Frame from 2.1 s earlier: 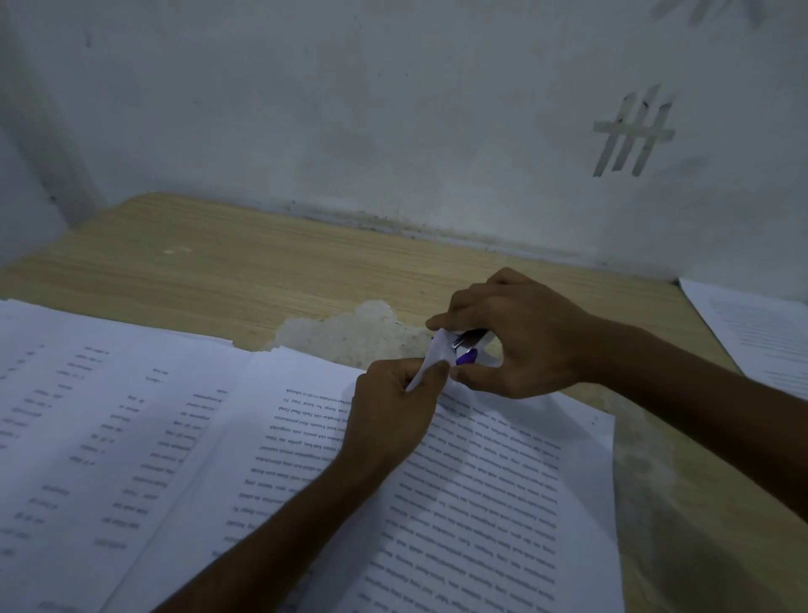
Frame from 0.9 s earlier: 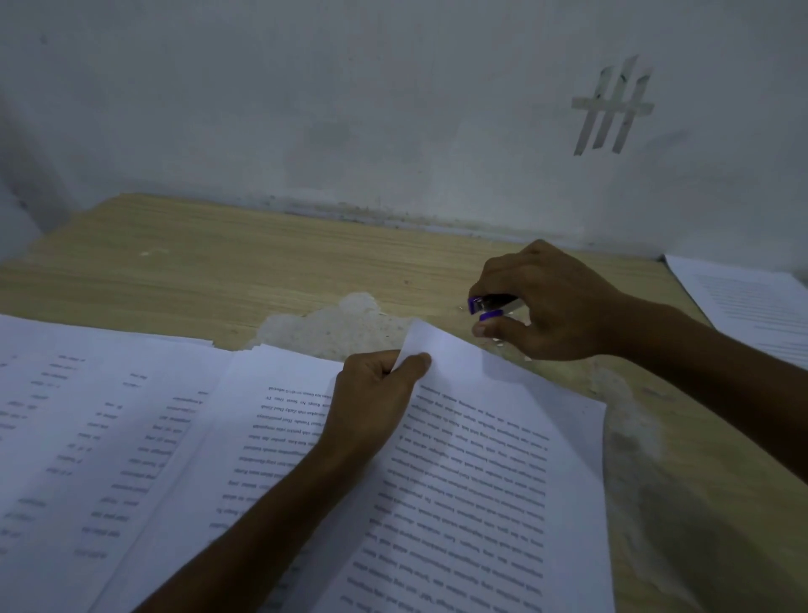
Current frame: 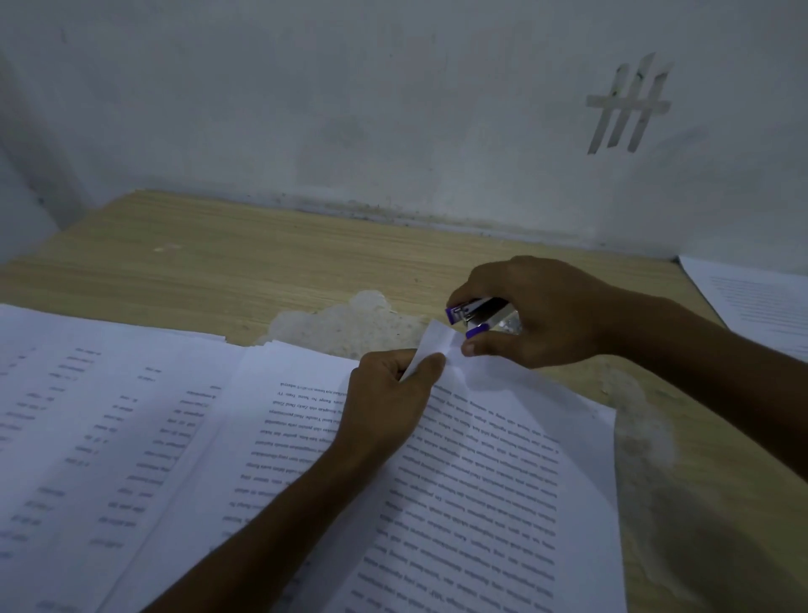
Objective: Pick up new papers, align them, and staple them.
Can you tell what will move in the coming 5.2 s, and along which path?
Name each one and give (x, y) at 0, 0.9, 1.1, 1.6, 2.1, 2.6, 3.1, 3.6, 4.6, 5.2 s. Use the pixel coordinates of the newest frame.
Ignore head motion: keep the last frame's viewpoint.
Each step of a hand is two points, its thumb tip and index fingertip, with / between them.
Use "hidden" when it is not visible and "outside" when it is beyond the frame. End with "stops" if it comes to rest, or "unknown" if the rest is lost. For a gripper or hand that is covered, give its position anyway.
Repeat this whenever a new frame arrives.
purple and silver stapler: (484, 316) (460, 333) (461, 333) (463, 334) (464, 336) (468, 335) (476, 326) (470, 338) (612, 352) (630, 384)
set of printed sheets: (471, 499) (473, 501) (474, 501) (477, 504) (476, 500) (478, 500) (482, 506) (483, 504) (493, 512) (490, 516)
left hand: (439, 352)/(453, 366) (446, 348)/(435, 397) (448, 345)/(430, 401) (449, 343)/(430, 402) (442, 349)/(458, 375) (444, 343)/(444, 388) (454, 352)/(434, 406) (449, 353)/(429, 402) (439, 365)/(442, 349) (431, 361)/(436, 356)
right hand: (455, 343)/(438, 297) (433, 356)/(432, 340) (436, 356)/(434, 341) (436, 355)/(440, 344) (438, 361)/(425, 338) (444, 366)/(432, 345) (437, 350)/(438, 346) (424, 353)/(404, 308) (577, 371)/(565, 334) (598, 388)/(576, 348)

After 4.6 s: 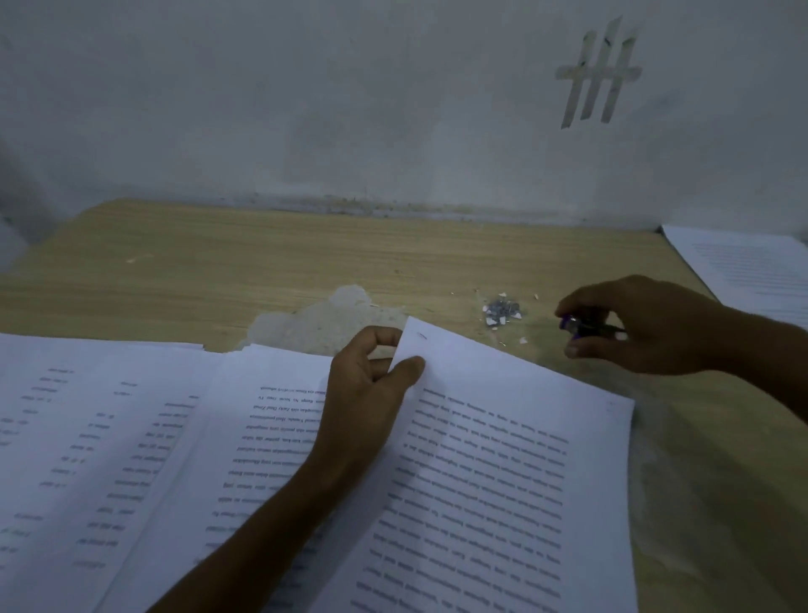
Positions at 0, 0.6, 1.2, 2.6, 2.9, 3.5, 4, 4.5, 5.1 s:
purple and silver stapler: (590, 327) (612, 358) hidden (615, 355) stops
set of printed sheets: (480, 499) (478, 504) (490, 495) (510, 481) (504, 480) (501, 487) (497, 492) (492, 490) (495, 486)
left hand: (418, 355)/(420, 339) (410, 352)/(413, 346) (419, 346)/(420, 347) (426, 365)/(437, 334) (420, 355)/(436, 347) (426, 353)/(443, 341) (429, 358)/(447, 326) (420, 358)/(435, 347) (421, 357)/(436, 350)
right hand: (560, 350)/(546, 314) (583, 365)/(559, 326) (487, 373)/(471, 292) (468, 344)/(467, 321) (457, 346)/(449, 325) (437, 338)/(433, 336) (437, 338)/(443, 342) (460, 317)/(464, 319) (521, 302)/(525, 300)

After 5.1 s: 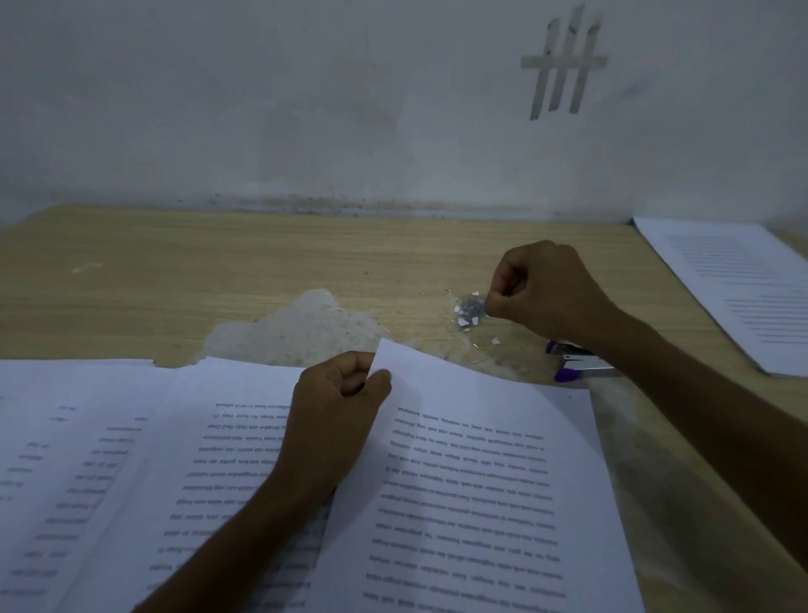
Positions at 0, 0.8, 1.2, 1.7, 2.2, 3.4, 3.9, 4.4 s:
purple and silver stapler: (582, 363) (582, 363) (598, 369) (538, 317) (406, 332) (378, 350) (393, 342) (545, 328)
set of printed sheets: (467, 499) (466, 505) (463, 510) (461, 504) (456, 502) (459, 516) stops
left hand: (387, 365)/(403, 358) (382, 363)/(397, 352) (384, 363)/(399, 352) (381, 353)/(379, 350) (386, 352)/(385, 350) (391, 355)/(390, 357) (383, 351)/(384, 351) (377, 350)/(373, 339)
right hand: (493, 302)/(496, 300) (540, 349)/(527, 319) (584, 386)/(558, 349) (523, 332)/(500, 292) (402, 357)/(380, 308) (375, 360)/(381, 340) (388, 361)/(372, 322) (522, 346)/(522, 314)

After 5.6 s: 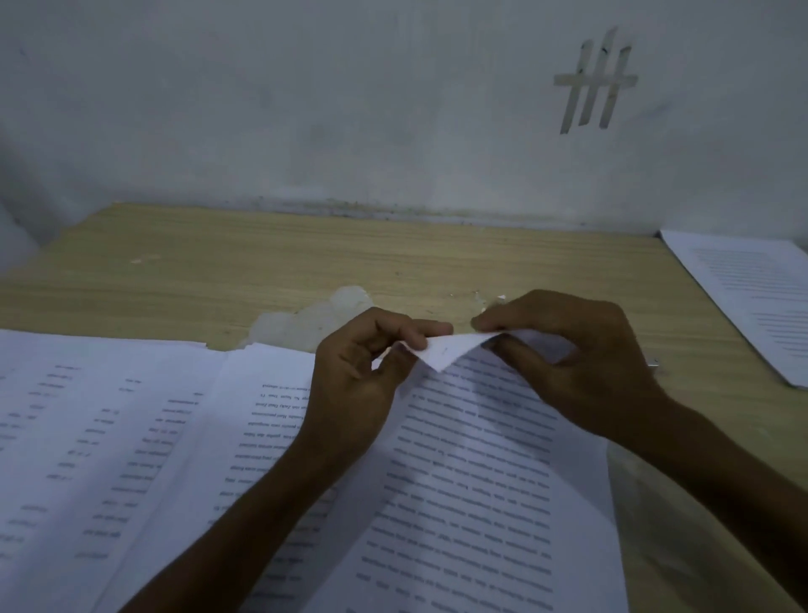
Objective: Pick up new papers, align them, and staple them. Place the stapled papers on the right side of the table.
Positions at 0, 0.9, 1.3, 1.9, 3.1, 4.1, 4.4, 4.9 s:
set of printed sheets: (467, 493) (488, 473) (480, 427) (490, 426) outside (798, 323) (794, 323) (788, 308)
left hand: (422, 340)/(436, 338) (440, 361)/(433, 311) (413, 352)/(422, 326) (412, 349)/(418, 328) (732, 305)/(719, 296) (732, 300)/(742, 282) (757, 296)/(732, 271) (662, 251)/(648, 234)
right hand: (487, 335)/(474, 313) (492, 322)/(489, 280) (531, 280)/(582, 204) (578, 394)/(563, 387) outside outside outside (764, 285)/(771, 264)

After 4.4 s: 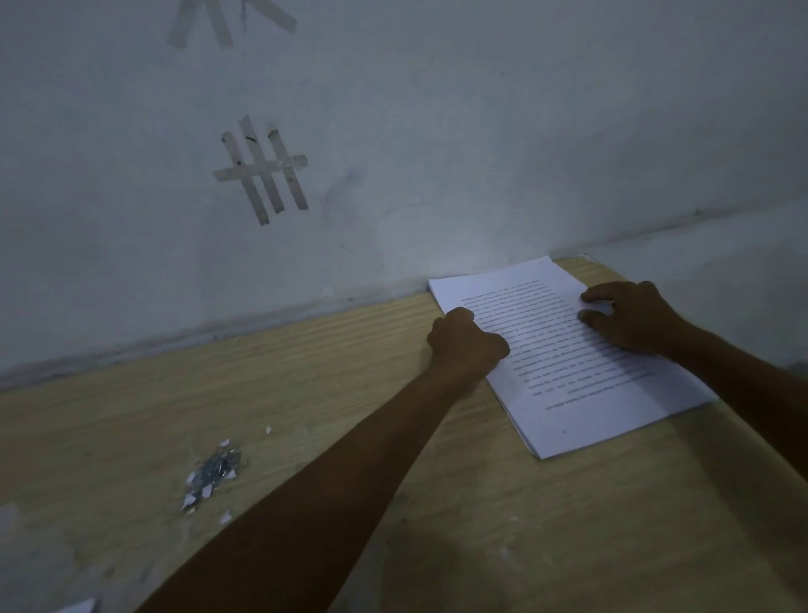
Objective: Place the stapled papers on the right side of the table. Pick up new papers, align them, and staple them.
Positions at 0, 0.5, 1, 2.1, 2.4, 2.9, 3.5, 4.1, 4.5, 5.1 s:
set of printed sheets: (559, 350) (541, 327) stops
left hand: (503, 343)/(481, 319) (362, 344)/(356, 321) outside outside outside outside outside outside/(19, 570) outside/(8, 570) outside/(31, 566)
right hand: (574, 315)/(584, 305) (484, 343)/(495, 311) outside/(155, 525) outside/(131, 569) outside/(145, 561) outside/(169, 551) (105, 600)/(109, 568) (249, 562)/(261, 507) (319, 464)/(295, 452) (301, 561)/(277, 491)

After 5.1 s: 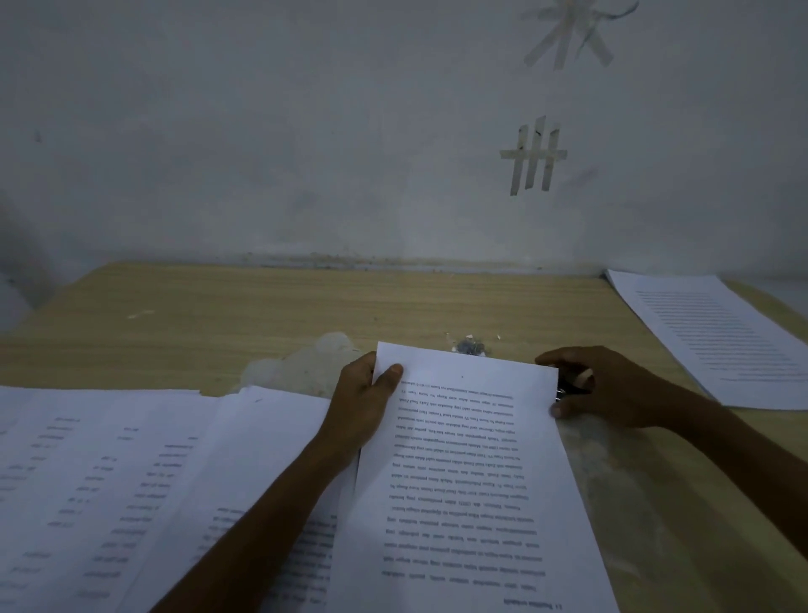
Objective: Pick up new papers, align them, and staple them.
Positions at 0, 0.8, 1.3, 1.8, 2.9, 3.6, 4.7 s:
purple and silver stapler: (572, 383) (483, 323) (442, 329) (442, 318) (454, 345) (530, 332) hidden
set of printed sheets with chapter heading: (463, 487) (462, 479) (464, 472) (458, 460) (471, 477) (470, 486) (453, 393)
left hand: (395, 362)/(407, 358) (401, 364)/(411, 360) (403, 360)/(412, 355) (395, 343)/(403, 339) (385, 398)/(371, 365) (369, 374)/(380, 344) (360, 269)/(370, 261)
right hand: (546, 412)/(531, 368) (455, 348)/(447, 320) (425, 351)/(405, 321) (420, 340)/(407, 314) (438, 371)/(431, 354) (497, 350)/(525, 340) (516, 357)/(505, 326)

